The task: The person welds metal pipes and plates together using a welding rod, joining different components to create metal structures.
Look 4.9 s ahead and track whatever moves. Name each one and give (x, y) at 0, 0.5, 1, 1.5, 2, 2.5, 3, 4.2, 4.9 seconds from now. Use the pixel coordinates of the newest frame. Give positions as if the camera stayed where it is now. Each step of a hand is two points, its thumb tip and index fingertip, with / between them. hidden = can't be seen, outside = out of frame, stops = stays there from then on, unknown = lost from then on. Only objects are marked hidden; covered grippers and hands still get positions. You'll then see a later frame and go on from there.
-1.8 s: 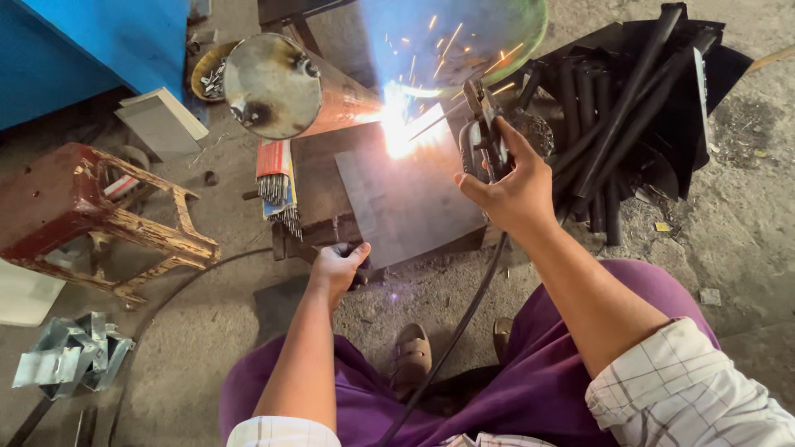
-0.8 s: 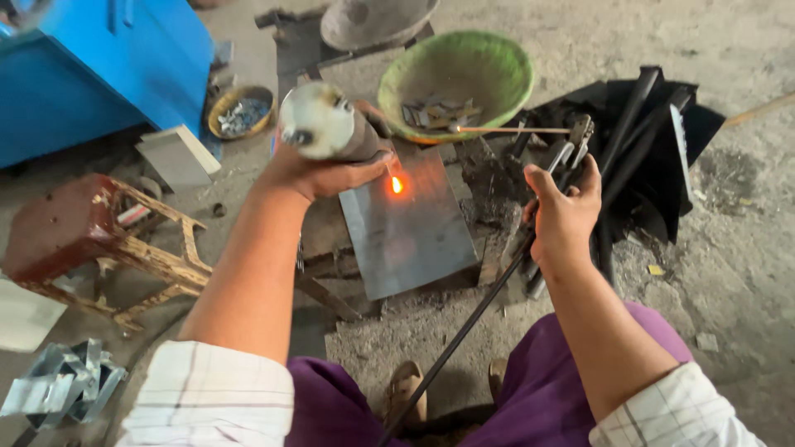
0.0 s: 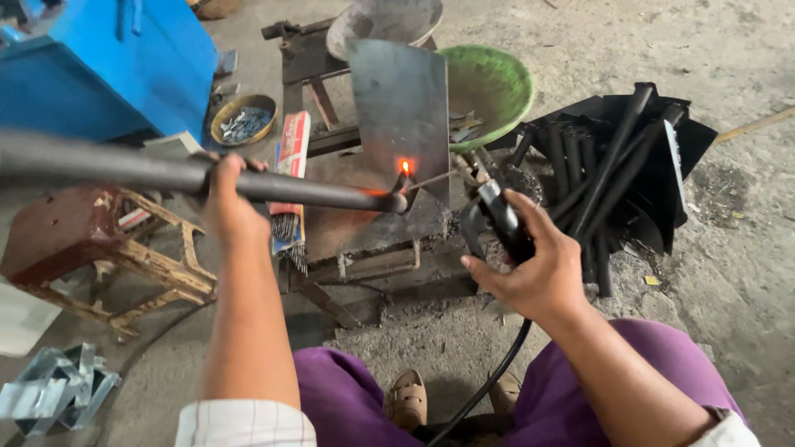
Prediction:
electrode holder with welding rod: (499, 216) (464, 213) (462, 210) (462, 210) (464, 206) (460, 207) (465, 205) stops
metal pipe with welded plate: (292, 190) (300, 223) (296, 225) (302, 221) (307, 221) stops
left hand: (231, 157)/(209, 155) (223, 226)/(210, 224) (221, 228)/(212, 228) (223, 228)/(218, 230) (222, 228)/(220, 230) (222, 229)/(221, 232) (222, 229)/(218, 230) (220, 228)/(217, 229) (224, 220)/(209, 218)
right hand: (469, 260)/(515, 188) (445, 258)/(475, 188) (441, 256)/(472, 187) (440, 254)/(472, 186) (441, 253)/(473, 184) (438, 251)/(469, 183) (444, 253)/(475, 182) (449, 246)/(480, 178) (447, 243)/(477, 175)

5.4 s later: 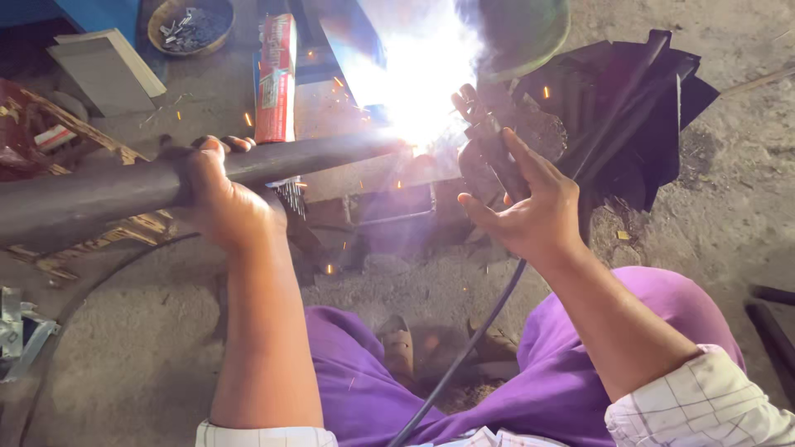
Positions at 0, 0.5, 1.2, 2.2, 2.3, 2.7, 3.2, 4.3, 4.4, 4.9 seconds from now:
electrode holder with welding rod: (493, 149) (490, 149) (487, 168) (481, 174) (479, 174) (481, 178) (478, 189) (464, 204) stops
metal pipe with welded plate: (296, 156) (295, 141) (308, 93) (335, 78) (337, 78) (334, 86) (332, 86) (329, 77) stops
left hand: (212, 151)/(181, 141) (241, 114)/(248, 121) (285, 50)/(255, 50) (312, 11)/(279, 11) (313, 11)/(274, 8) (295, 15)/(264, 14) (292, 22)/(262, 11) (297, 6)/(246, 5) (297, 5)/(246, 3) (297, 7)/(252, 7)
right hand: (466, 197)/(510, 125) (468, 197)/(508, 131) (465, 206)/(496, 155) (457, 213)/(496, 153) (455, 213)/(493, 155) (455, 216)/(490, 161) (451, 224)/(487, 174) (443, 234)/(478, 184) (443, 234)/(475, 187) (441, 237)/(470, 191)

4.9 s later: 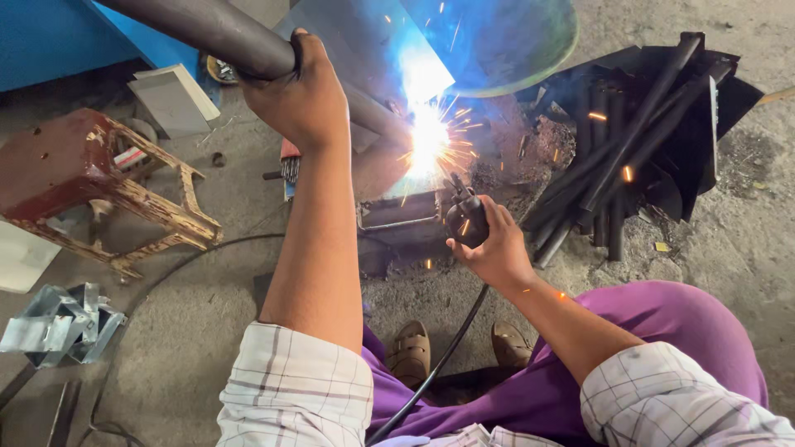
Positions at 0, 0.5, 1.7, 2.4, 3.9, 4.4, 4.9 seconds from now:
electrode holder with welding rod: (468, 214) (469, 214) (544, 150) (528, 126) (474, 120) (463, 128) (469, 128)
metal pipe with welded plate: (333, 92) (334, 94) (335, 84) (429, 222) (433, 235) (440, 237) (446, 236)
left hand: (300, 32)/(264, 35) (300, 34)/(265, 35) (329, 41)/(304, 38) (456, 302)/(477, 272) (480, 330)/(483, 315) stops
right hand: (451, 242)/(480, 196) (450, 242)/(479, 197) (495, 186)/(529, 157) (495, 182)/(545, 99) (458, 168)/(480, 111) (452, 175)/(459, 123) (458, 174)/(471, 121)

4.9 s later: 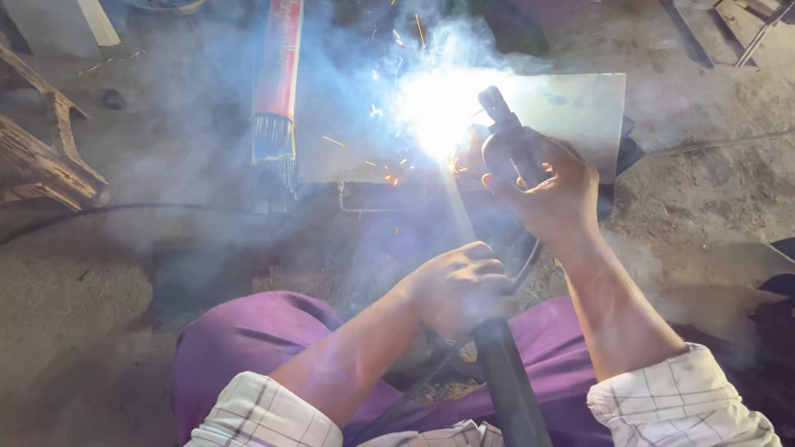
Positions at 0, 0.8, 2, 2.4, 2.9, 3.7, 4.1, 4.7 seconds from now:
electrode holder with welding rod: (512, 140) (508, 144) (513, 143) (547, 134) (521, 147) (584, 159) (534, 149) (516, 139)
metal pipe with welded plate: (463, 236) (458, 234) (459, 229) (459, 224) (450, 220) (449, 211) (471, 217) (472, 215)
left hand: (487, 323)/(499, 313) (493, 325)/(506, 313) (493, 323)/(506, 309) (493, 319)/(509, 300) (481, 294)/(490, 261) (496, 280)/(496, 248) (502, 317)/(520, 288) (504, 319)/(522, 293)
right hand: (490, 180)/(513, 135) (489, 185)/(506, 140) (495, 181)/(515, 142) (510, 169)/(550, 125) (491, 184)/(533, 137) (585, 174)/(583, 140) (515, 203)/(547, 133) (507, 193)/(531, 126)

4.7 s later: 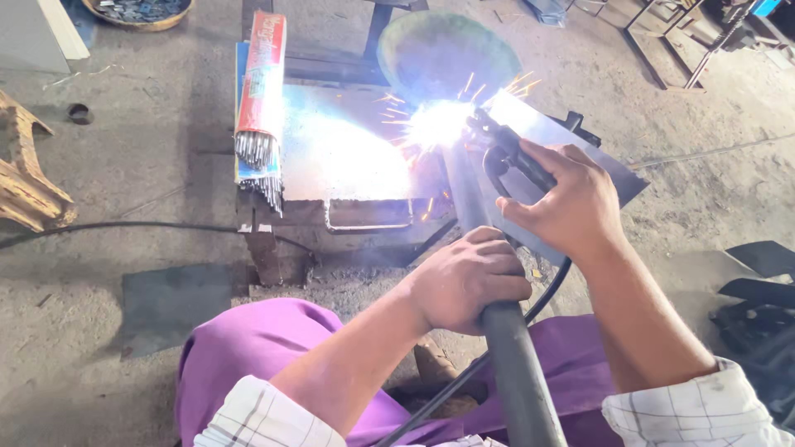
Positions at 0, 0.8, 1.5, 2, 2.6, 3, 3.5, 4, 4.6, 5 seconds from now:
electrode holder with welding rod: (512, 151) (530, 150) (518, 153) (520, 156) (520, 160) (522, 164) (520, 167) (520, 170) (521, 174) (521, 176)
left hand: (505, 324)/(523, 297) (504, 327)/(524, 299) (505, 328)/(526, 298) (502, 325)/(521, 294) (500, 320)/(521, 288) (503, 318)/(521, 284) (517, 310)/(517, 283) (515, 307)/(513, 279) (507, 294)/(506, 272) (507, 296)/(506, 269)
right hand: (504, 203)/(526, 140) (509, 196)/(540, 137) (506, 200)/(527, 140) (506, 204)/(526, 144) (506, 208)/(533, 151) (507, 209)/(536, 159) (504, 214)/(534, 161) (503, 215)/(536, 160) (504, 216)/(531, 167) (503, 215)/(533, 169)

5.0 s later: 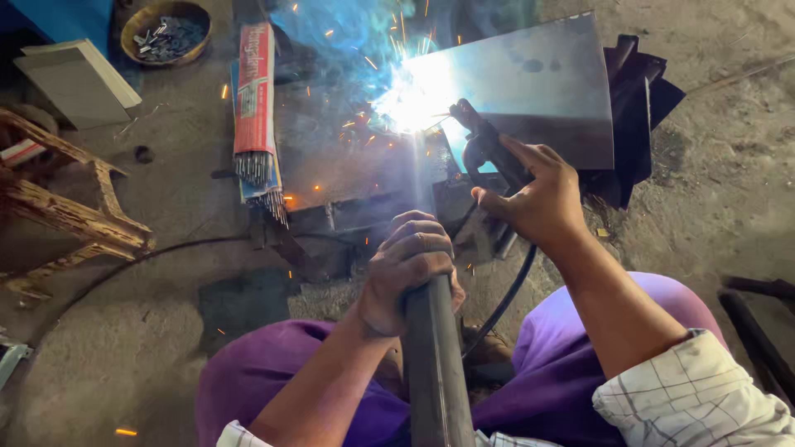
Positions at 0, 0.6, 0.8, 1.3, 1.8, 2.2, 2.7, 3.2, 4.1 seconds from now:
electrode holder with welding rod: (491, 147) (490, 153) (490, 157) (487, 166) (495, 153) (638, 170) (776, 359) outside outside
metal pipe with welded plate: (420, 209) (417, 208) (417, 206) (420, 205) (421, 202) (419, 204) outside outside outside
left hand: (465, 290)/(451, 264) (462, 278)/(448, 262) (461, 276)/(447, 261) (461, 272)/(448, 258) (459, 267)/(450, 253) (448, 224)/(440, 210) outside outside (629, 268)/(644, 257)
right hand: (477, 194)/(506, 135) (476, 200)/(502, 142) (476, 203)/(503, 147) (476, 208)/(500, 156) (480, 202)/(512, 145) (661, 194)/(641, 159) outside/(770, 352) outside outside

